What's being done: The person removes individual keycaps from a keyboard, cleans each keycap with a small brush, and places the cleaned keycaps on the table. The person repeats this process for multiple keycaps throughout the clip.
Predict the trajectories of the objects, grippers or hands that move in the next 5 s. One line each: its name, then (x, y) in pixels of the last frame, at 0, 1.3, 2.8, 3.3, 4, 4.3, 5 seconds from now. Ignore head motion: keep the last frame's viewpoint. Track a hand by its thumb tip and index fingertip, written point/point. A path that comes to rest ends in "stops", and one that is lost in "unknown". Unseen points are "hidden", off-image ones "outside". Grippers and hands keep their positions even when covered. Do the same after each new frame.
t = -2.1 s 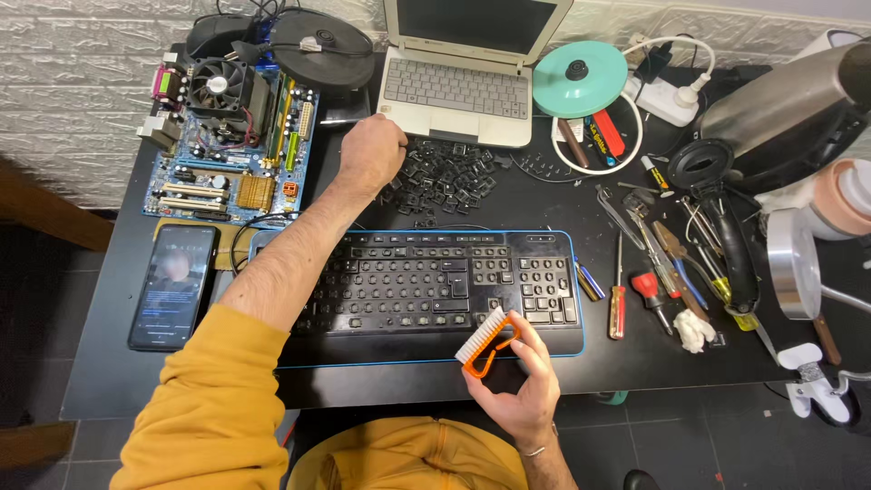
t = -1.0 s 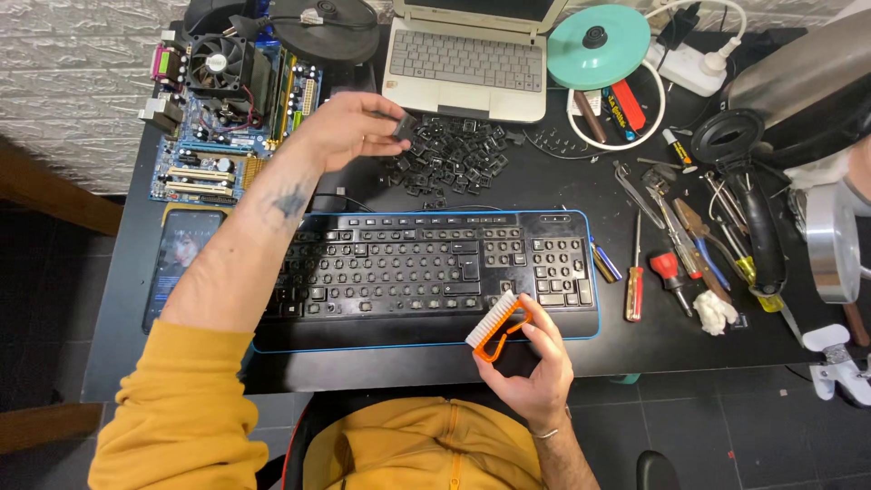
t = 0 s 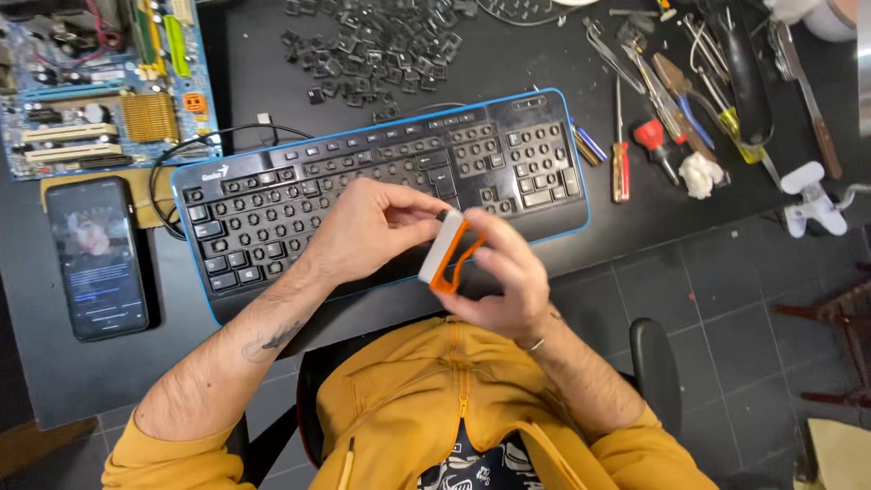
orange brush with white bristles: (449, 252) (452, 259) (436, 250) (484, 226) (467, 220) (515, 196) (463, 234)
black keycap: (444, 215) (439, 194) (440, 198) (438, 190) (446, 210) (452, 229) (441, 217)
left hand: (446, 229)/(452, 203) (431, 207)/(436, 181) (428, 200)/(428, 180) (431, 196)/(423, 166) (442, 222)/(445, 192) (443, 237)/(453, 218) (440, 236)/(448, 179)
right hand: (433, 288)/(478, 252) (433, 291)/(485, 260) (420, 281)/(467, 241) (449, 259)/(533, 226) (440, 250)/(507, 217) (477, 224)/(561, 191) (443, 267)/(490, 235)

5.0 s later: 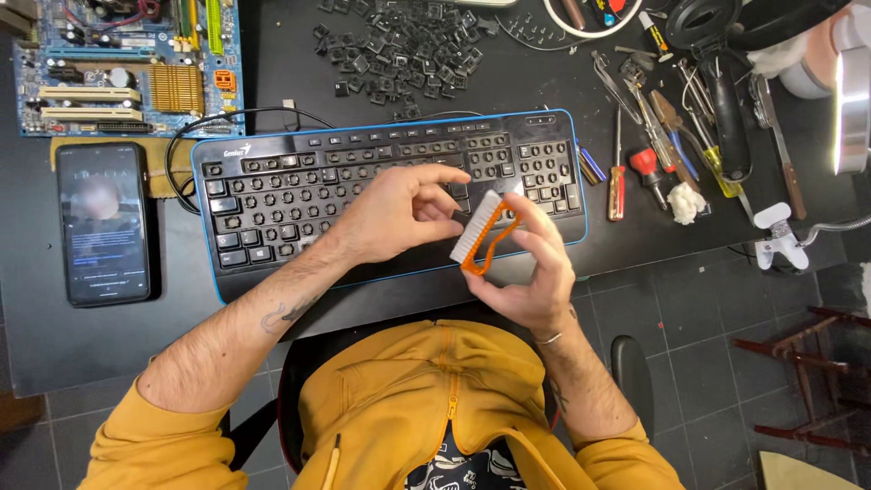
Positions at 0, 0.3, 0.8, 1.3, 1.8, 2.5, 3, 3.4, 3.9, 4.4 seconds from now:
orange brush with white bristles: (483, 231) (476, 257) (554, 240) (572, 244) stops
black keycap: (460, 215) (451, 182) (513, 174) (582, 162) (569, 165) stops
left hand: (459, 232)/(469, 180) (445, 189)/(459, 161) (511, 193)/(525, 160) (578, 182)/(593, 152) (582, 184)/(587, 154) (579, 179)/(584, 164) (581, 178)/(585, 163) (584, 176)/(592, 166) (579, 179)/(588, 168) (582, 186)/(591, 168)
right hand: (458, 262)/(512, 233) (455, 289)/(503, 252) (523, 258)/(577, 241) (539, 263)/(595, 244) stops

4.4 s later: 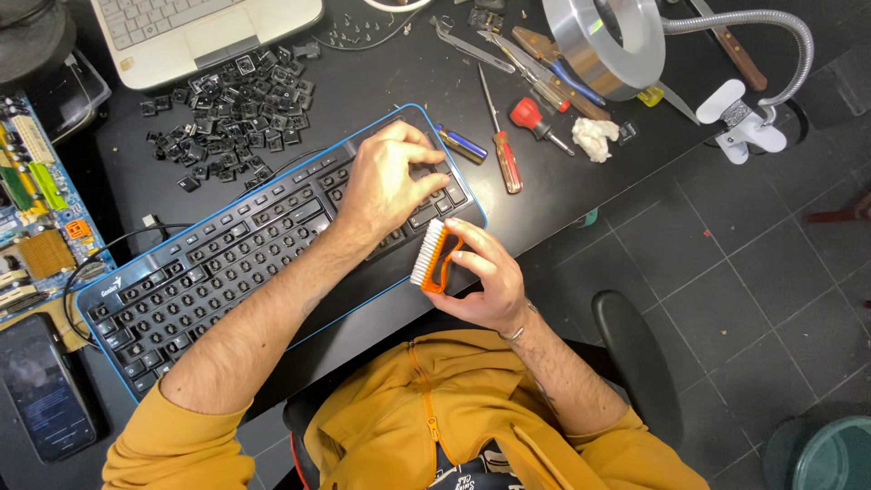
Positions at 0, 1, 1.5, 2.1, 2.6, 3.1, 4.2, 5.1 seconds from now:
orange brush with white bristles: (434, 256) (433, 254) (430, 255) (429, 255) (431, 259) (427, 263) (360, 283) (343, 286)
left hand: (447, 180)/(447, 158) (444, 170)/(445, 160) (447, 165)/(449, 160) (443, 170)/(442, 164) (439, 207)/(444, 178) (440, 217)/(448, 187) (227, 137)/(219, 112) (214, 142)/(221, 138)
right hand: (418, 282)/(448, 254) (418, 281)/(447, 252) (414, 279)/(445, 252) (414, 283)/(444, 255) (415, 285)/(446, 257) (410, 287)/(443, 262) (354, 320)/(377, 275) (350, 315)/(357, 278)

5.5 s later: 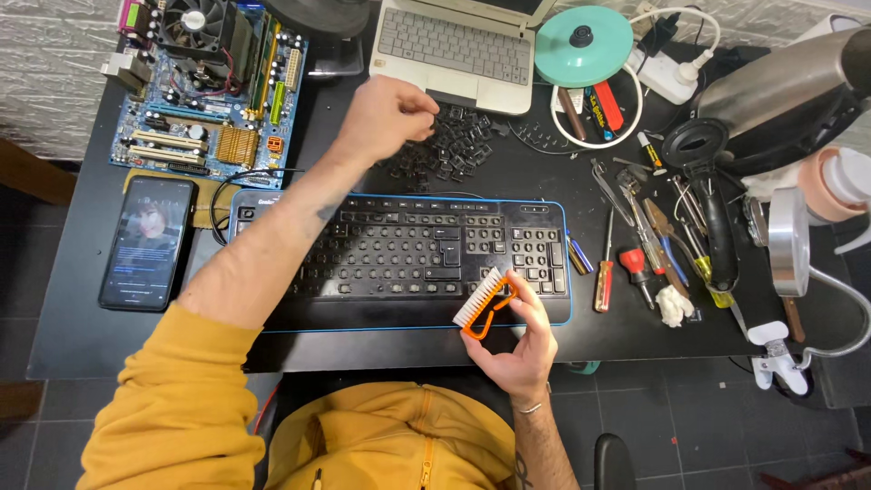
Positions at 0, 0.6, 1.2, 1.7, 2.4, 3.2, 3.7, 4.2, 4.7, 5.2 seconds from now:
orange brush with white bristles: (485, 302) (485, 300) (436, 300) (459, 283) (450, 298) (443, 312) (449, 308) (442, 309) (451, 311) (450, 311)
black keycap: hidden (398, 160) (442, 272) (433, 292) (440, 282) (443, 285) (425, 264) (438, 283) (429, 256) (427, 251)
left hand: (436, 119)/(440, 110) (396, 168)/(404, 140) (436, 282)/(445, 264) (428, 297)/(439, 284) (439, 299)/(453, 268) (434, 289)/(449, 280) (424, 273)/(445, 256) (431, 289)/(445, 277) (420, 270)/(437, 244) (424, 265)/(434, 240)
right hand: (467, 328)/(510, 303) (458, 326)/(508, 299) (414, 325)/(452, 307) (430, 305)/(473, 292) (421, 320)/(470, 306) (419, 336)/(458, 318) (423, 332)/(468, 316) (420, 334)/(459, 313) (426, 336)/(466, 313) (428, 332)/(464, 312)

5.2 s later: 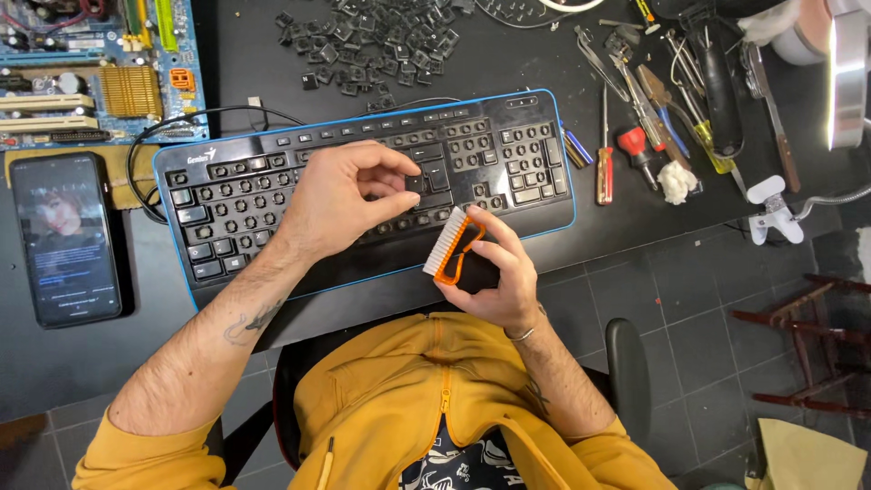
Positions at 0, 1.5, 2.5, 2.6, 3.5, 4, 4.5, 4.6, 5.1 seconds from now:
orange brush with white bristles: (453, 246) (448, 245) (450, 247) (450, 246) (512, 239) stops
black keycap: (414, 184) (400, 161) (404, 167) (410, 172) (546, 124) (541, 126) stops
left hand: (413, 201)/(419, 168) (394, 173)/(407, 148) (404, 180)/(408, 150) (410, 183)/(412, 158) (548, 136)/(551, 123) (556, 136)/(558, 123) stops
right hand: (433, 274)/(471, 245) (429, 273)/(467, 240) (429, 273)/(465, 243) (430, 272)/(463, 244) (492, 262)/(518, 245) stops

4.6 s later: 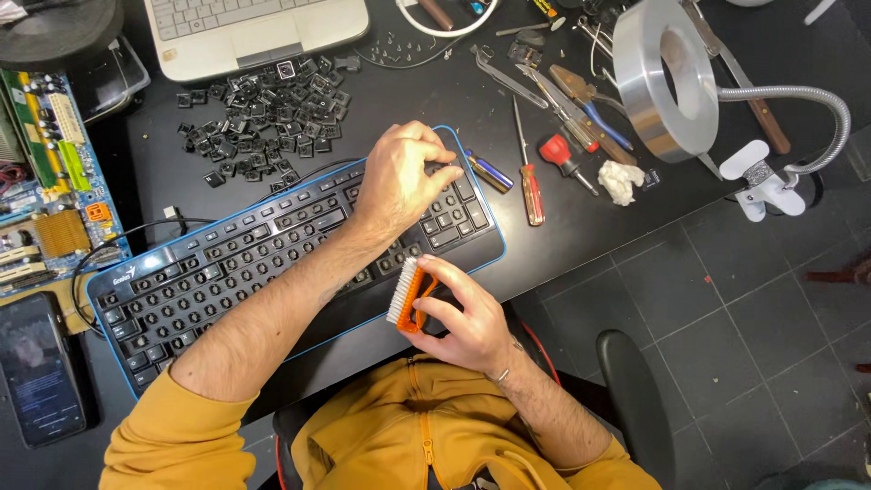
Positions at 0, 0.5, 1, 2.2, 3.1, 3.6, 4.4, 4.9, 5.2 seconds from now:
left hand: (456, 170)/(456, 156) (451, 169)/(454, 162) (459, 171)/(462, 165) (446, 165)/(447, 169) (439, 161)/(450, 175) (439, 180)/(436, 182) (448, 198)/(441, 164) (421, 192)/(421, 156) (231, 138)/(232, 78)
right hand: (399, 318)/(413, 300) (398, 319)/(413, 301) (400, 320)/(413, 302) (397, 320)/(413, 301) (396, 319)/(413, 300) (397, 318)/(412, 299) (394, 320)/(413, 301) (389, 328)/(406, 306) (391, 336)/(405, 313)

